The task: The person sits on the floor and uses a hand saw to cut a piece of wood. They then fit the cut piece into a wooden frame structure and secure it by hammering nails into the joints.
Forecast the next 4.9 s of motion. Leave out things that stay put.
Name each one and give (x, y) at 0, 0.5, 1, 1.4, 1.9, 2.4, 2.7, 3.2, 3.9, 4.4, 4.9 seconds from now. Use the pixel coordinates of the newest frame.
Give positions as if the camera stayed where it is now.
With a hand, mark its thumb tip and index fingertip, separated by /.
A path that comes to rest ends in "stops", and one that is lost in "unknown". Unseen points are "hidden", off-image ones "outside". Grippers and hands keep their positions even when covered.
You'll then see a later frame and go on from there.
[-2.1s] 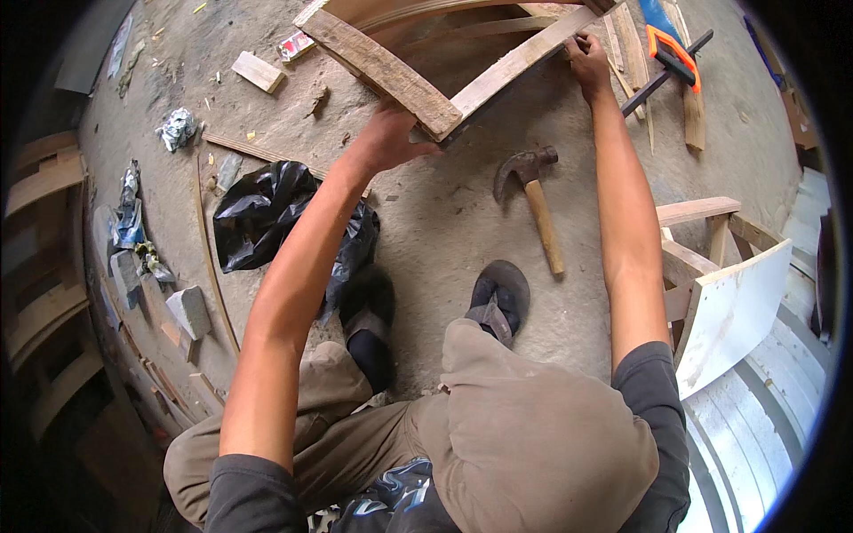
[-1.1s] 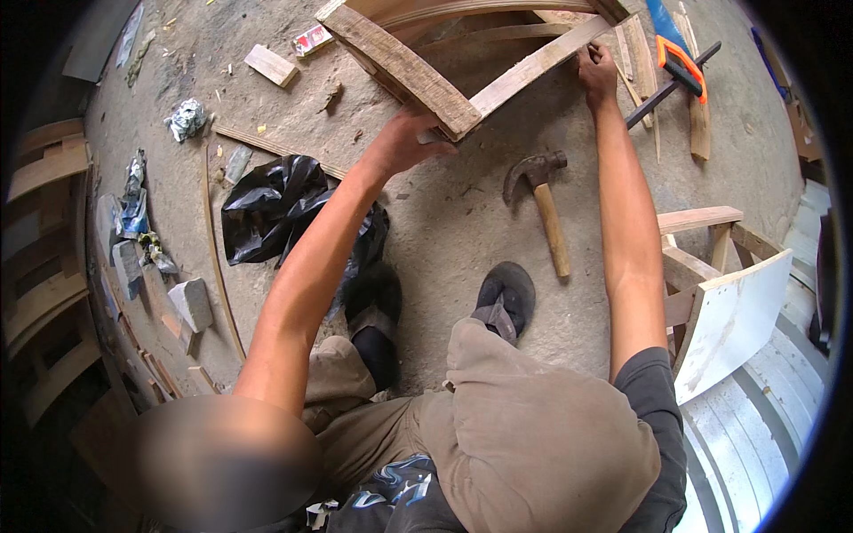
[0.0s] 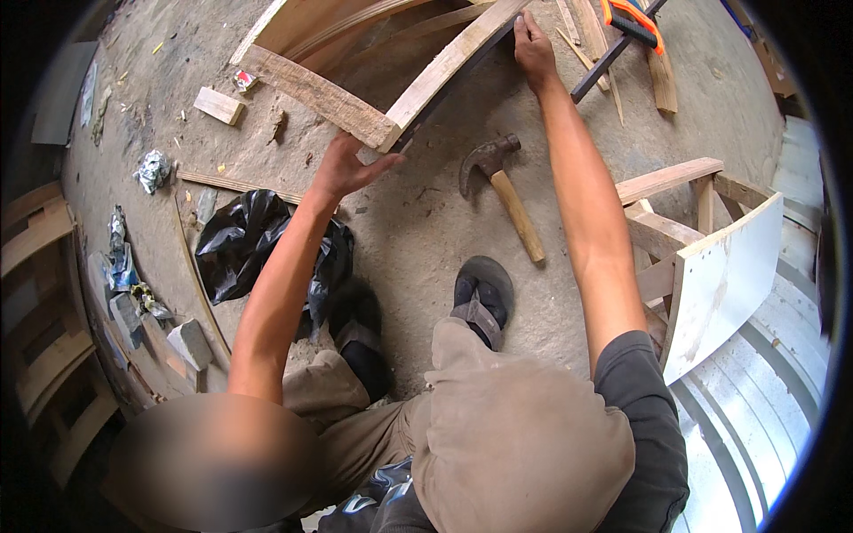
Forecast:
claw hammer with wooden handle: (508, 189) (508, 189) (508, 189) (508, 189) (504, 185) (464, 195) (442, 193) (447, 197) (431, 185) (454, 186) (512, 177)
right hand: (517, 18)/(521, 10) (518, 21)/(524, 17) (519, 19)/(526, 13) (517, 20)/(525, 14) (492, 187)/(522, 165) (463, 213)/(467, 201) (440, 212)/(446, 194) (443, 215)/(450, 190) (442, 205)/(448, 204) (462, 205)/(468, 197) (496, 134)/(518, 119)

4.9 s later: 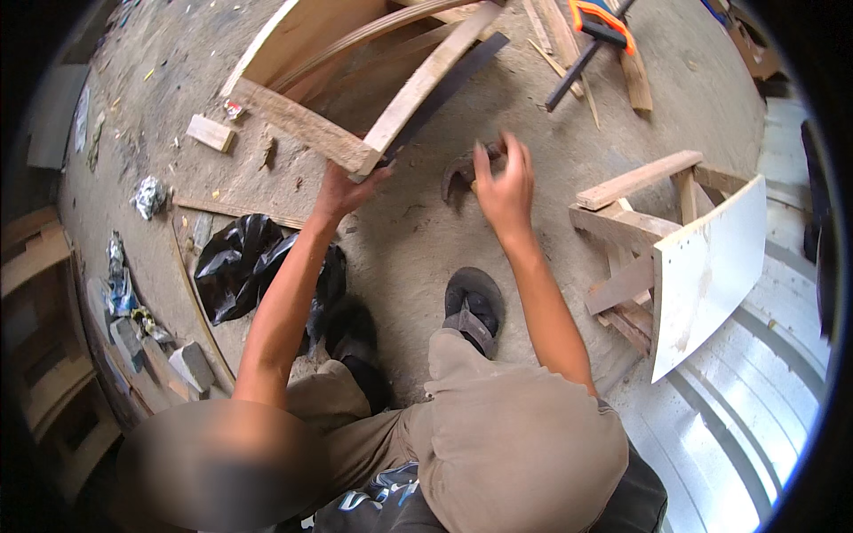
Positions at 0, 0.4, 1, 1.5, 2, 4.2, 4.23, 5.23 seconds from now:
left hand: (386, 174)/(374, 153) (388, 172)/(379, 156) (385, 173)/(378, 137) (399, 174)/(404, 141) (402, 169)/(404, 130) (395, 179)/(386, 140) (393, 179)/(385, 140) (388, 175)/(384, 148)
right hand: (479, 148)/(501, 132) (454, 72)/(452, 82) (457, 71)/(455, 87) (456, 72)/(456, 84) (489, 33)/(504, 28) (503, 44)/(498, 28) stops

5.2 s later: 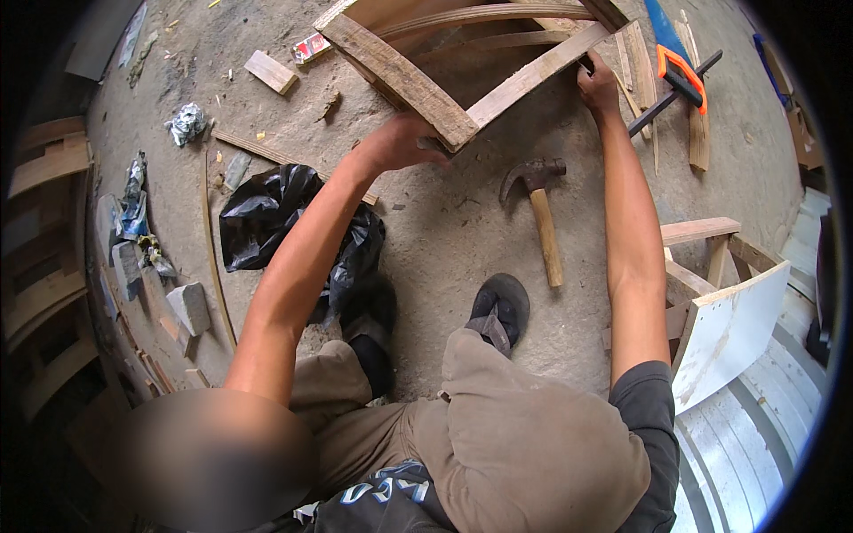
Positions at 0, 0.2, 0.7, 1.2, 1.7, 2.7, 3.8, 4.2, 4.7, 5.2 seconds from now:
claw hammer with wooden handle: (541, 208) (541, 208) (541, 208) (541, 208) (541, 208) (541, 208) (536, 203) (500, 206) (490, 197) (500, 202)
left hand: (446, 162)/(448, 135) (450, 163)/(450, 138) (449, 162)/(450, 144) (446, 161)/(460, 134) (446, 162)/(458, 135) (446, 161)/(459, 138) (448, 155)/(452, 141) (449, 157)/(465, 135) (447, 157)/(455, 143) (446, 165)/(462, 135)
right hand: (580, 67)/(581, 45) (578, 66)/(579, 43) (578, 66)/(579, 46) (580, 65)/(582, 44) (579, 65)/(578, 44) (578, 66)/(579, 45) (528, 211)/(543, 206) (490, 211)/(489, 209) (481, 206)/(483, 206) (489, 207)/(487, 209)

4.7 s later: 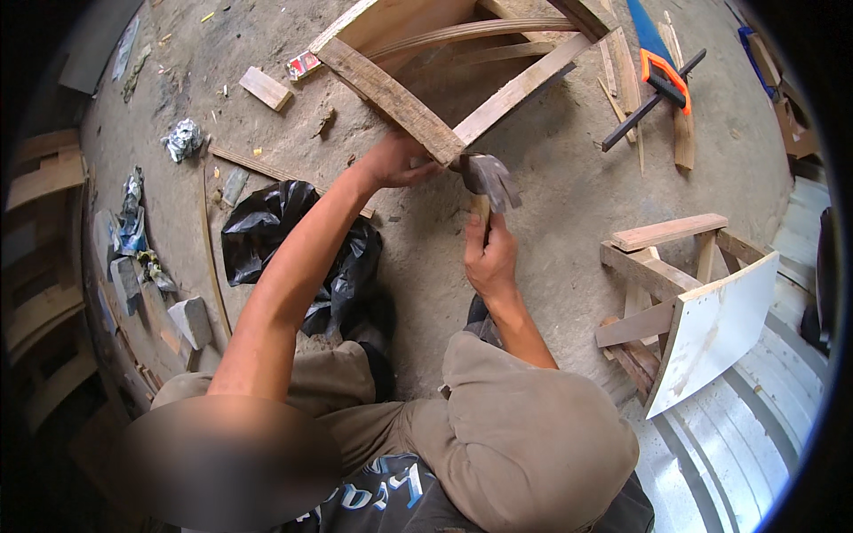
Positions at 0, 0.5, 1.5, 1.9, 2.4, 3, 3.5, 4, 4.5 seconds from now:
claw hammer with wooden handle: (481, 207) (492, 211) (534, 227) (549, 230) (536, 171) stops
wooden frame with plywood panel: (448, 61) (443, 64) (444, 76) (445, 88) (456, 84) (448, 85) stops
left hand: (439, 168)/(446, 155) (439, 176)/(453, 147) (471, 179)/(492, 162) (492, 190)/(495, 167) (495, 196)/(500, 176) (495, 195)/(501, 175) (491, 196)/(498, 182) (483, 193)/(493, 184) (480, 193)/(490, 181)
right hand: (473, 215)/(475, 215) (481, 216)/(479, 217) (513, 230)/(519, 233) (529, 229)/(532, 234) (511, 167)/(522, 165) (507, 166)/(519, 167) stops

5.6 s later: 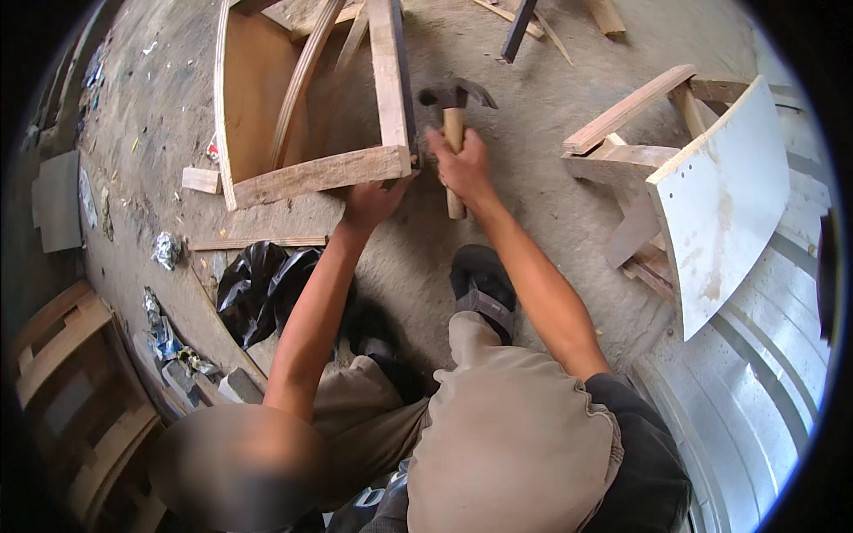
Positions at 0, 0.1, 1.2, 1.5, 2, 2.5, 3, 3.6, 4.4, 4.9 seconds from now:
claw hammer with wooden handle: (453, 131) (459, 132) (453, 207) (452, 214) (467, 224) (471, 206) (456, 211) (464, 213) (464, 196) (443, 110)
left hand: (410, 176)/(409, 160) (412, 175)/(412, 159) (415, 174)/(410, 158) (413, 174)/(410, 157) (415, 173)/(414, 156) (416, 174)/(414, 155) (413, 175)/(410, 155) (415, 174)/(412, 157) (409, 171)/(409, 156) (394, 158)/(392, 138)
right hand: (428, 133)/(442, 144) (438, 137)/(450, 147) (439, 219)/(446, 202) (439, 222)/(445, 208) (446, 227)/(453, 204) (449, 215)/(457, 210) (438, 216)/(446, 204) (438, 215)/(447, 193) (439, 200)/(446, 200) (411, 120)/(425, 114)

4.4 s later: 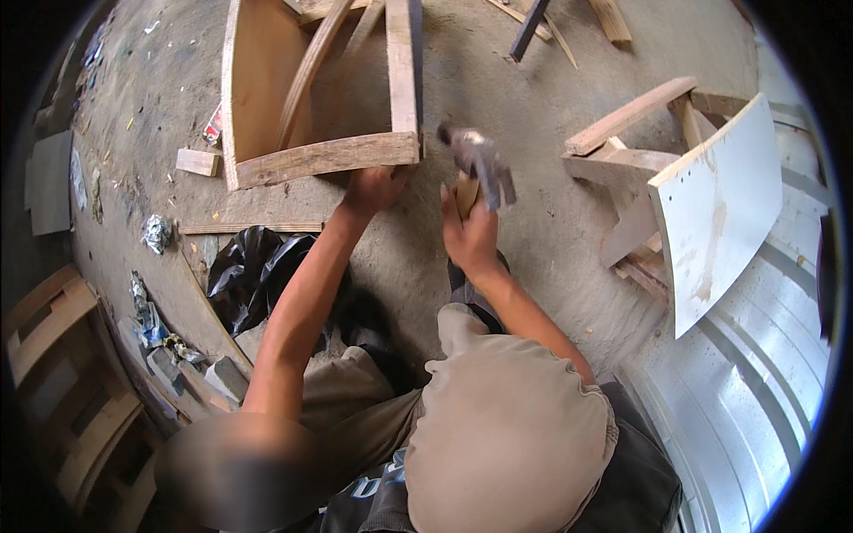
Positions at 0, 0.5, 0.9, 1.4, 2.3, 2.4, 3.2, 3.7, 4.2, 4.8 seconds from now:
claw hammer with wooden handle: (468, 189) (452, 103) (450, 106) (475, 131) (463, 196) (476, 199) (473, 174) (456, 190) (462, 197) (458, 202)
wooden frame with plywood panel: (321, 84) (318, 85) (310, 91) (316, 89) (320, 78) (322, 80) (315, 80) (298, 85) (307, 84) (304, 88)
thin dark strip of board: (418, 69) (414, 77) (409, 79) (412, 69) (415, 59) (417, 65) (411, 63) (396, 67) (405, 62) (403, 68)
left hand: (412, 162)/(414, 146) (400, 146)/(400, 127) (406, 90)/(406, 113) (425, 84)/(413, 108) (424, 84)/(410, 116) (426, 84)/(412, 116) (424, 84)/(410, 100) (404, 94)/(380, 92) (410, 84)/(395, 97) (399, 88)/(394, 88)
right hand: (443, 191)/(449, 192) (419, 110)/(433, 106) (418, 113)/(433, 112) (451, 133)/(464, 141) (446, 204)/(455, 187) (449, 202)/(459, 184) (455, 175)/(460, 183) (441, 190)/(442, 198) (439, 198)/(445, 208) (435, 203)/(443, 212)

